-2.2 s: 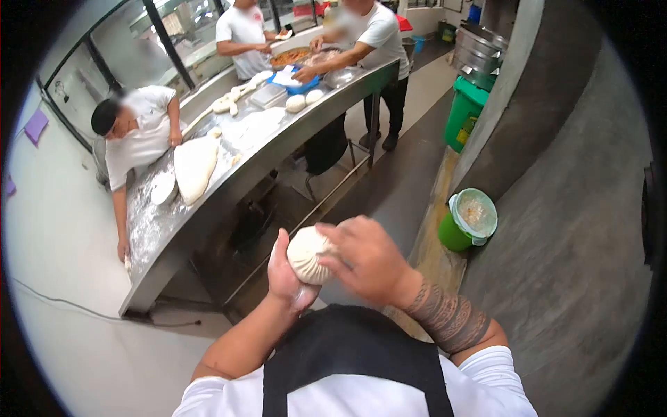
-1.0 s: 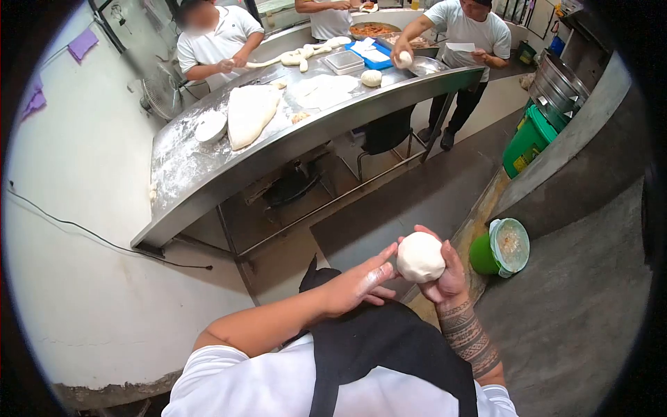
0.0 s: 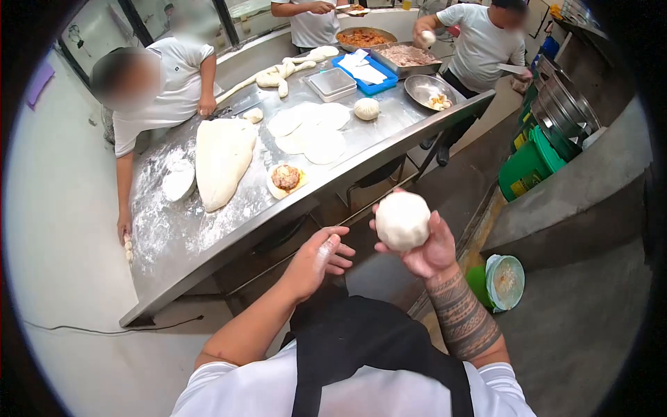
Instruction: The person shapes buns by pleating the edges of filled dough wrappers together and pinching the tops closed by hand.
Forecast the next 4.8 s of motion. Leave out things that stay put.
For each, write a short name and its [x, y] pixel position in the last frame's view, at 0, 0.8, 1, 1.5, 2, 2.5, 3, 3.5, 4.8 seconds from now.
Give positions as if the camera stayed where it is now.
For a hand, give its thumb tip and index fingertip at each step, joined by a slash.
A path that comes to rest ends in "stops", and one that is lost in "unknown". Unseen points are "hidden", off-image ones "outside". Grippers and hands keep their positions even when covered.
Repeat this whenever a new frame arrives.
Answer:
pleated white dough bun: [402, 220] [391, 97] [387, 108] [389, 107] [391, 105] [391, 105] [391, 105] [391, 105] hidden
dough wrapper with meat filling: [286, 179] [286, 179] [286, 179] [286, 179] [288, 183] [289, 181] [270, 166] [349, 238] [341, 352]
left hand: [334, 234]/[346, 234] [270, 233]/[272, 228] [276, 228]/[274, 226] [241, 170]/[244, 173] [266, 173]/[272, 184] [261, 163]/[277, 174] [236, 161]/[266, 143] [332, 217]/[356, 209] [319, 324]/[358, 318]
right hand: [440, 210]/[397, 191] [391, 103]/[388, 88] [390, 114]/[383, 97] [343, 86]/[339, 90] [301, 164]/[303, 165] [305, 171]/[304, 171] [330, 98]/[321, 105] [393, 278]/[389, 278] [390, 365]/[389, 353]

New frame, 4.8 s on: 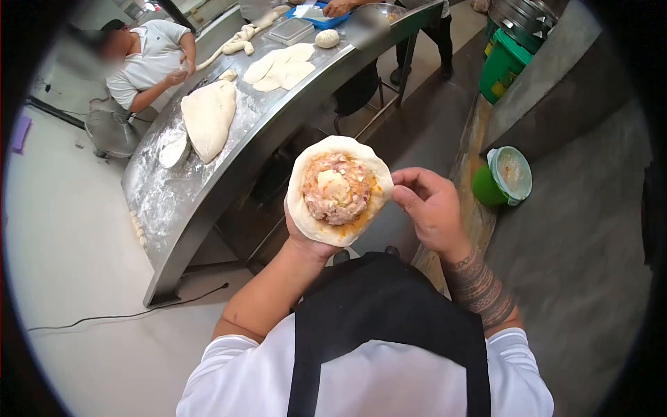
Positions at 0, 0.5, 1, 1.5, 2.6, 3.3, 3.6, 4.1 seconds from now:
dough wrapper with meat filling: [339, 191] [322, 203] [322, 204] [321, 208] [356, 222] [338, 211] [312, 218] [302, 231]
left hand: [308, 165]/[345, 151] [289, 174]/[332, 168] [291, 172]/[332, 169] [287, 176]/[329, 172] [312, 199]/[353, 190] [305, 219]/[330, 189] [316, 251]/[304, 196] [301, 278]/[295, 212]
right hand: [394, 190]/[390, 183] [365, 190]/[368, 191] [360, 185]/[362, 194] [358, 187]/[359, 195] [384, 194]/[388, 198] [373, 176]/[372, 187] [349, 190]/[350, 202] [335, 215]/[343, 215]

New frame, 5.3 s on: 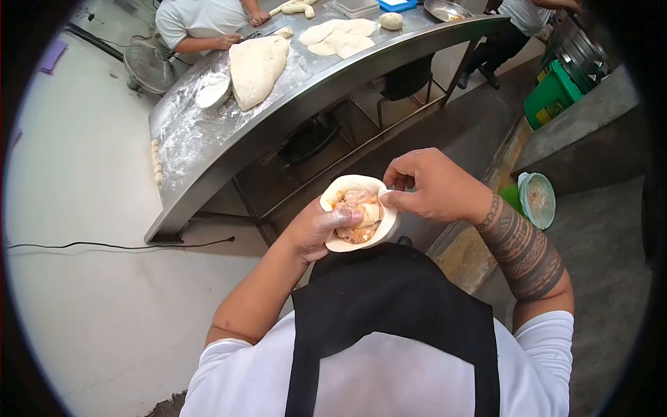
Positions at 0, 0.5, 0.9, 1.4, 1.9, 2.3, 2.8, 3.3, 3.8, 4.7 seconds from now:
dough wrapper with meat filling: [360, 213] [365, 206] [363, 198] [347, 192] [329, 191] [312, 184] [301, 198] [309, 209] [319, 212] [324, 200]
left hand: [359, 214]/[368, 194] [367, 205]/[375, 183] [363, 202]/[371, 172] [346, 186]/[354, 171] [331, 190]/[341, 168] [303, 162]/[323, 159] [301, 192]/[312, 170] [307, 204]/[324, 180] [317, 189]/[339, 181] [281, 157]/[337, 164]
right hand: [391, 192]/[398, 190] [394, 184]/[403, 181] [386, 182]/[397, 180] [361, 180]/[374, 178] [348, 179]/[358, 175] [334, 172]/[346, 171] [316, 186]/[329, 182] [324, 195]/[339, 193] [338, 199]/[351, 196] [349, 190]/[363, 195]

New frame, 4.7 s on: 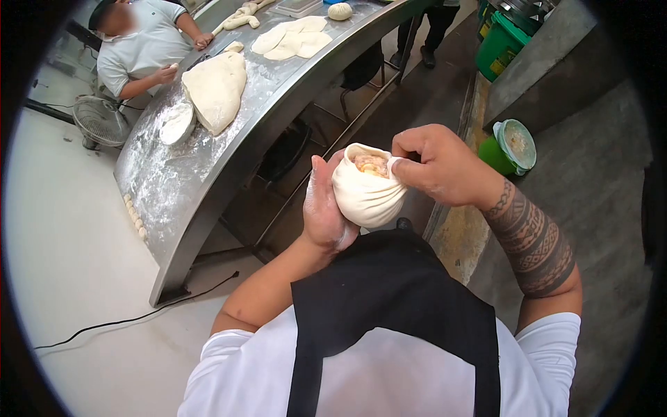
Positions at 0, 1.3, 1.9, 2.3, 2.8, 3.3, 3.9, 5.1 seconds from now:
dough wrapper with meat filling: [369, 188] [366, 205] [366, 202] [356, 205] [354, 213] [354, 205] [357, 210] [355, 215]
left hand: [307, 155]/[368, 148] [310, 177]/[363, 168] [309, 173]/[367, 166] [302, 179]/[357, 169] [298, 180]/[363, 175] [294, 183]/[354, 167] [293, 176]/[368, 172] [288, 171]/[368, 173]
right hand: [397, 168]/[407, 171] [390, 188]/[399, 185] [392, 184]/[403, 187] [383, 181]/[394, 183] [382, 185]/[395, 185] [385, 182]/[394, 181] [388, 190]/[396, 179] [382, 201]/[383, 187]

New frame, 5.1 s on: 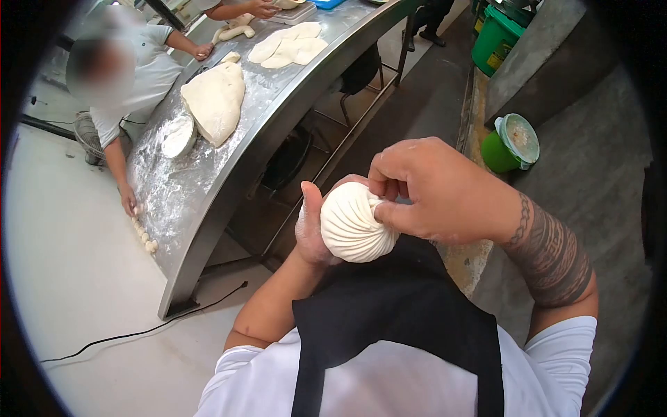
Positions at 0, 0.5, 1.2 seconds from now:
left hand: [289, 180]/[370, 179] [292, 187]/[362, 163] [296, 165]/[372, 160]
right hand: [385, 206]/[386, 192] [390, 187]/[395, 174] [383, 184]/[385, 175]

